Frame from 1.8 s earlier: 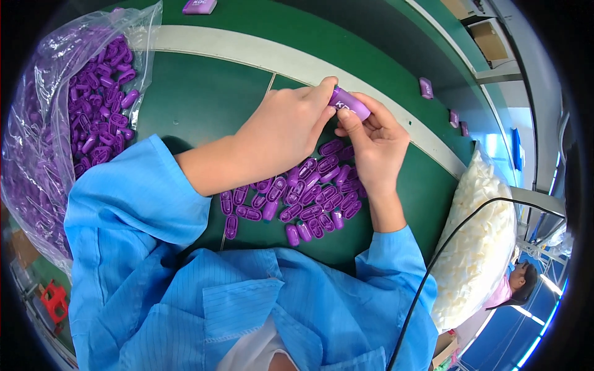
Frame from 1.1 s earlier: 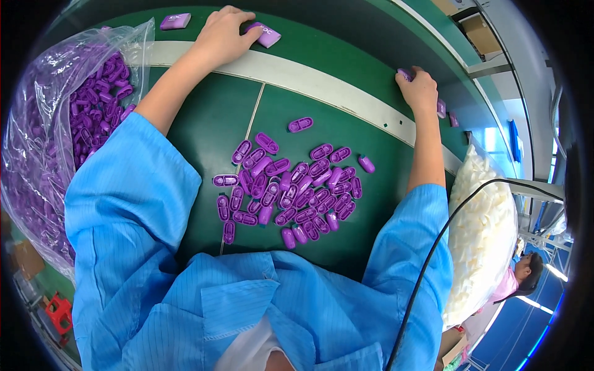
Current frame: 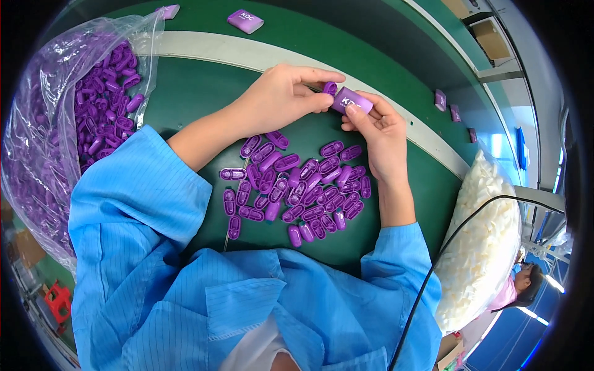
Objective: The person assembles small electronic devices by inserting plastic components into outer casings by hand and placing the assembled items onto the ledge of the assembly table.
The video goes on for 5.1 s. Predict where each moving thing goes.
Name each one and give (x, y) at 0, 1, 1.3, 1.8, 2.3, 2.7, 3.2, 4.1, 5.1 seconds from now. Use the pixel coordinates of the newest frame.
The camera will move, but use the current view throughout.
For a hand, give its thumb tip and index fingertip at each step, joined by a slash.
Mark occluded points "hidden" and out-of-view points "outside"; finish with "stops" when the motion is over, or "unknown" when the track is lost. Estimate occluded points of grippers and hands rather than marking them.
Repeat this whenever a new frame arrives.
purple KDC casing: (353, 101) (344, 108) (346, 111) (289, 28) (277, 26) stops
purple KDC casing: (440, 99) (440, 99) (440, 99) (427, 75) (387, 93) (361, 105) (352, 99) (339, 83) (286, 33)
purple KDC casing: (455, 112) (455, 112) (455, 112) (455, 112) (455, 112) (455, 112) (455, 112) (455, 112) (354, 98)
small purple plastic cap: (278, 140) (278, 140) (278, 140) (278, 140) (284, 141) (332, 90) (333, 88) hidden hidden
left hand: (327, 100)/(339, 83) (325, 115)/(333, 89) (324, 116)/(330, 93) (284, 24)/(276, 21) (277, 145)/(288, 131) (332, 103)/(343, 85) (329, 100)/(334, 86) (326, 84)/(325, 64) (296, 121)/(306, 111)
right hand: (349, 108)/(348, 95) (341, 117)/(346, 103) (339, 117)/(343, 103) (413, 68)/(431, 76) (379, 96)/(385, 82) (356, 99)/(358, 91) (348, 105)/(348, 89) (339, 90)/(348, 75) (359, 97)/(352, 86)

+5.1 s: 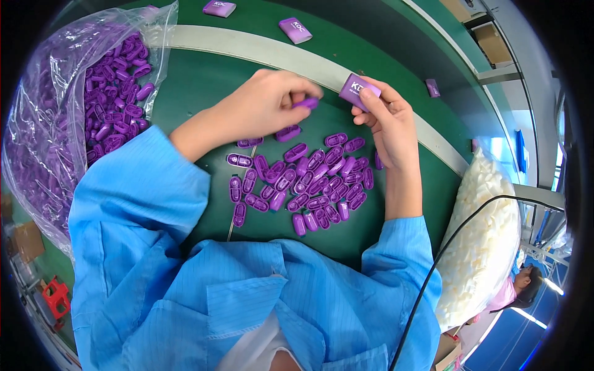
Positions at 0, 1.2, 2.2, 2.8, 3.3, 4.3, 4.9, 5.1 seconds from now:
purple KDC casing: (359, 91) (348, 95) (337, 73) (176, 10) stops
purple KDC casing: (432, 87) (432, 87) (432, 87) (371, 81) (347, 97) (344, 100) (341, 112) (354, 94)
small purple plastic cap: (288, 134) (288, 134) (288, 134) (294, 134) (331, 86) (337, 93) hidden hidden
left hand: (302, 114)/(312, 104) (333, 105)/(341, 83) (336, 66)/(335, 60) (282, 132)/(286, 120) (330, 93)/(340, 76) (333, 103)/(338, 93) (327, 117)/(339, 89) (336, 99)/(340, 80)
right hand: (364, 92)/(357, 82) (345, 105)/(351, 89) (352, 78)/(354, 71) (367, 86)/(375, 73) (349, 105)/(345, 94) (348, 114)/(346, 97) (337, 119)/(347, 104) (343, 107)/(349, 93)

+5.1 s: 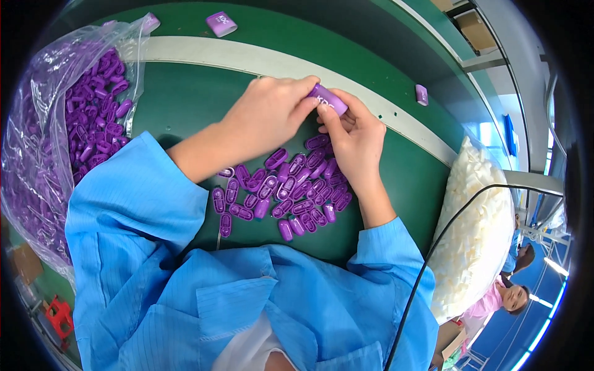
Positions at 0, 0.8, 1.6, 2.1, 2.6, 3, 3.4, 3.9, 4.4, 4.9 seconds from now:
purple KDC casing: (328, 99) (186, 34) stops
purple KDC casing: (421, 95) (353, 98) (327, 99) (325, 100) (319, 98) (314, 62) (283, 46) stops
small purple plastic cap: hidden (318, 147) (311, 85) (315, 91) hidden hidden hidden hidden hidden hidden
pile of purple plastic caps: (290, 188) (290, 188) (290, 188) (290, 188) (290, 188) (290, 188) (290, 188) (292, 189) (308, 175) (312, 175)
left hand: (313, 102)/(316, 83) (310, 147)/(311, 135) (307, 96)/(314, 85) (311, 103)/(319, 86) (307, 112)/(307, 78) (306, 65)/(300, 50) (276, 156)/(298, 98) (280, 209)/(289, 158) (266, 141)/(265, 97) (242, 109)/(238, 83)
right hand: (321, 109)/(327, 95) (358, 96)/(359, 90) (324, 106)/(322, 92) (326, 111)/(325, 95) (318, 107)/(327, 92) (342, 91)/(348, 75) (382, 123)/(380, 112) (307, 123)/(314, 104) (360, 116)/(353, 104) (374, 124)/(352, 142)

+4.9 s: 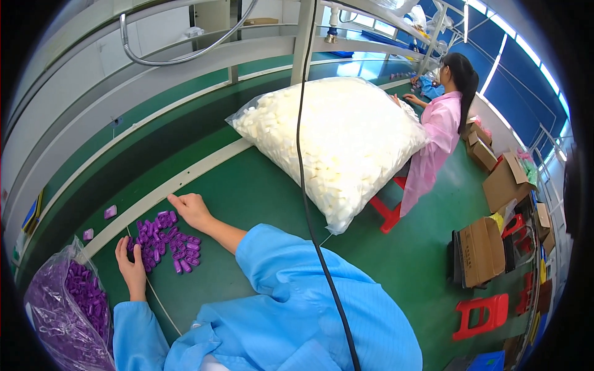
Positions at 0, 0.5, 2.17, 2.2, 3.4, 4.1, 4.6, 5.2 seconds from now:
left hand: (135, 246)/(126, 238) (126, 246)/(119, 238) (136, 233)/(135, 226) (136, 233)/(135, 226) (127, 214)/(128, 208) (124, 214)/(123, 205) (127, 216)/(125, 208) (128, 216)/(127, 209)
right hand: (170, 194)/(183, 210) (168, 196)/(163, 187) (172, 204)/(172, 202) stops

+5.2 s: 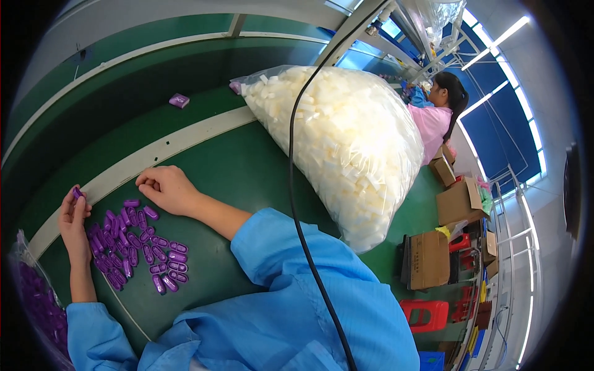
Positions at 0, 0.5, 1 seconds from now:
small purple plastic cap: (78, 193) (90, 185) (73, 218)
left hand: (81, 199)/(79, 186) (92, 191)/(88, 177) (74, 220)/(71, 208)

